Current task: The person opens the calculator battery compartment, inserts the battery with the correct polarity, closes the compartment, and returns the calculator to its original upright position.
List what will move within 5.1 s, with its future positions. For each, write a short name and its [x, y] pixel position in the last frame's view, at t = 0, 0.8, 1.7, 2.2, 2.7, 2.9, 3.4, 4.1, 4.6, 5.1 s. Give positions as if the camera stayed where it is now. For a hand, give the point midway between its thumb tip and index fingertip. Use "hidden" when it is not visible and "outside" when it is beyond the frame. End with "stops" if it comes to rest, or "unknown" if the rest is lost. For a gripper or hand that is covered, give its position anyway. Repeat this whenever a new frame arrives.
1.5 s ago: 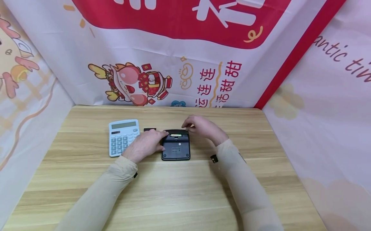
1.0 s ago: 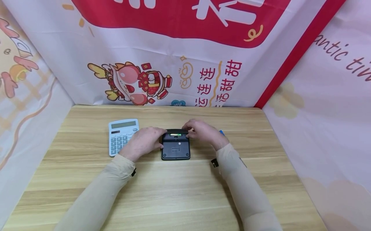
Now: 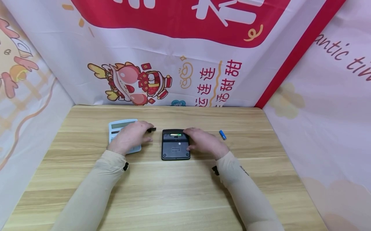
black battery cover: [151, 130] [152, 129] [153, 133] [154, 131] [155, 130] [157, 128] [167, 127] [176, 130] [176, 130] [178, 132]
left hand: [151, 133] [151, 133] [151, 135] [150, 133] [152, 131] [155, 130] [163, 128] [173, 129] [175, 129] [177, 131]

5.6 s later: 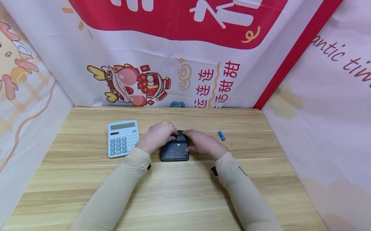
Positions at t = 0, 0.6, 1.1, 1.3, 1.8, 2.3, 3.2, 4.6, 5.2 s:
black calculator: [174, 146] [174, 146] [174, 146] [174, 146] [174, 146] [174, 146] [175, 142] [173, 135] [173, 123]
left hand: [174, 137] [174, 137] [172, 137] [167, 137] [162, 137] [162, 141] [163, 133] [166, 126] [167, 122]

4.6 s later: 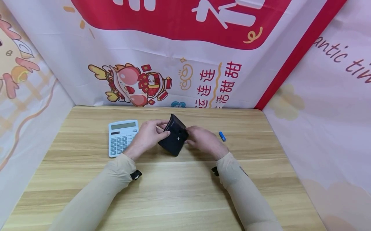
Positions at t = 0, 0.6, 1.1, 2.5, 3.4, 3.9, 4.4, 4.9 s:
black calculator: [174, 135] [174, 123] [180, 124] [177, 123] [196, 116] [213, 109] [226, 109] [231, 112]
left hand: [167, 126] [168, 122] [173, 127] [182, 136] [179, 136] [178, 135] stops
right hand: [182, 136] [186, 120] [186, 117] [189, 118] [209, 109] [227, 106] [238, 108] unknown

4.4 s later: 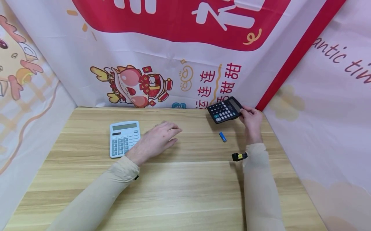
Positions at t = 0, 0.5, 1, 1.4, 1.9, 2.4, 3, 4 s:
black calculator: [225, 110] [231, 113] [237, 115] stops

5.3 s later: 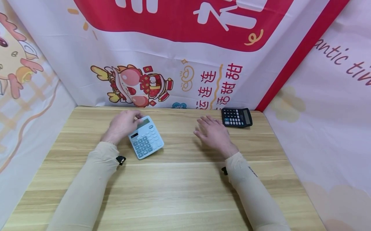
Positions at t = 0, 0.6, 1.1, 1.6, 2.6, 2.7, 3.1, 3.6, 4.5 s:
light blue calculator: [146, 137] [158, 130] [166, 125] [171, 123] [175, 122] [176, 122] [180, 122] [182, 126] [184, 139]
left hand: [140, 119] [146, 114] [150, 114] [152, 117] [165, 120] [168, 122] [172, 126] [170, 132] [172, 141]
right hand: [193, 126] [186, 123] [181, 127] [181, 127] [184, 125] [184, 125] [183, 126] [181, 132] [186, 131]

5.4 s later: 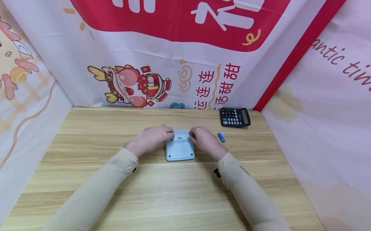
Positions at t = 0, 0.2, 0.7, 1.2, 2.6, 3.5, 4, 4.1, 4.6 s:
light blue battery cover: [180, 134] [180, 134] [178, 134] [178, 134] [176, 133] [185, 127] [193, 124] [195, 124] [196, 126]
right hand: [186, 137] [186, 137] [181, 137] [182, 139] [179, 138] [185, 131] [195, 126] stops

